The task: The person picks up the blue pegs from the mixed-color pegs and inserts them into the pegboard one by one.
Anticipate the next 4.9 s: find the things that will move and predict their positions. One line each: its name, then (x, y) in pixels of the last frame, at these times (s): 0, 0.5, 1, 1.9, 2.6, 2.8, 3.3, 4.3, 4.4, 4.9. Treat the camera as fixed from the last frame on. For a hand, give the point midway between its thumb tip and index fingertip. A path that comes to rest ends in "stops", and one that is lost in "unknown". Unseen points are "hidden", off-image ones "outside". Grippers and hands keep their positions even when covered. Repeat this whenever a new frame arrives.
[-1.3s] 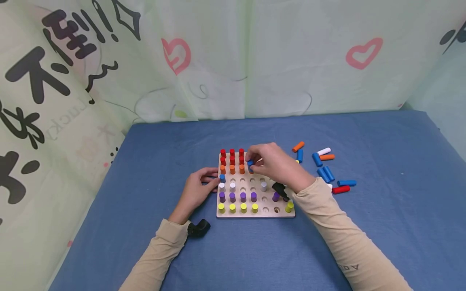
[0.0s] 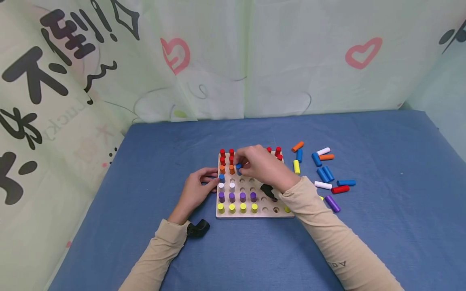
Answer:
blue cylindrical peg: (239, 168) (237, 170) (234, 173) (231, 176) stops
right hand: (244, 169) (241, 170) (238, 173) (236, 177) (235, 178) (235, 178) (239, 175) (258, 163) (260, 162) (271, 159)

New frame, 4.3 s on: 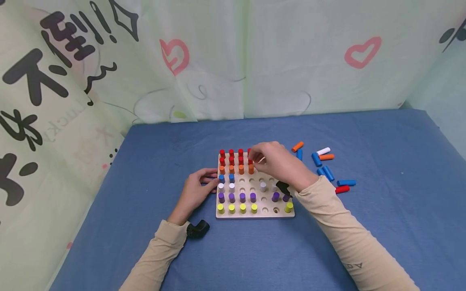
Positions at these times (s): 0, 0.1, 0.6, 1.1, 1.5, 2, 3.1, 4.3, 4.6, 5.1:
right hand: (258, 163) (260, 163) (270, 159) (280, 157) (285, 155) (291, 155) (298, 156) (301, 154) stops

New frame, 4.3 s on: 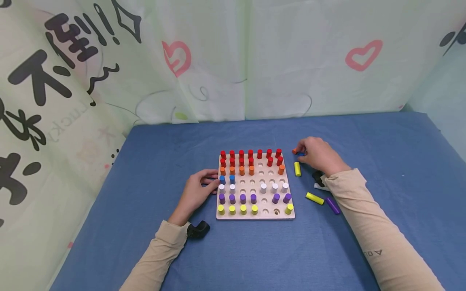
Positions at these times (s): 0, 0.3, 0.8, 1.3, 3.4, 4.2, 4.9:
blue cylindrical peg: (301, 154) (301, 154) (301, 155) (300, 156) (285, 150) (277, 154) (269, 158)
right hand: (301, 156) (303, 156) (304, 156) (305, 158) (288, 152) (279, 155) (272, 158)

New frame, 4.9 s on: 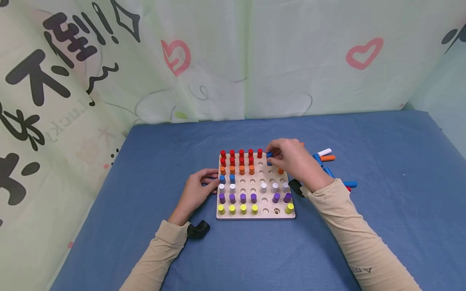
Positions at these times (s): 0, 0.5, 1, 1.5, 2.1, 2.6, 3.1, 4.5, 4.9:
blue cylindrical peg: (269, 158) (262, 160) (256, 164) (250, 168) (244, 174) stops
right hand: (272, 157) (265, 160) (259, 165) (254, 167) (248, 174) (246, 177) stops

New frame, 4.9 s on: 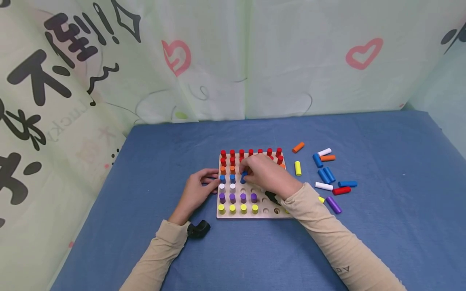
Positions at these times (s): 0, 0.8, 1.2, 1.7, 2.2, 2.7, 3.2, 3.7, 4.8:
right hand: (247, 178) (254, 175) (260, 173) (271, 169) (282, 168) (292, 167) (301, 165) (308, 164) (321, 169)

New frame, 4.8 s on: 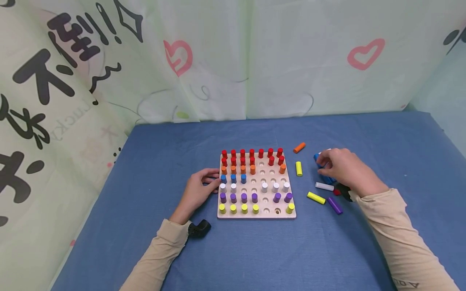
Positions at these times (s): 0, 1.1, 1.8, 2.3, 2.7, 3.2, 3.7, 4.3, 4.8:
blue cylindrical peg: (325, 178) (323, 174) (320, 173) (317, 173) (316, 173) (314, 174) (307, 171) (295, 165) (284, 163)
right hand: (322, 169) (324, 173) (321, 174) (319, 175) (318, 175) (316, 174) (310, 172) (297, 167) (288, 166)

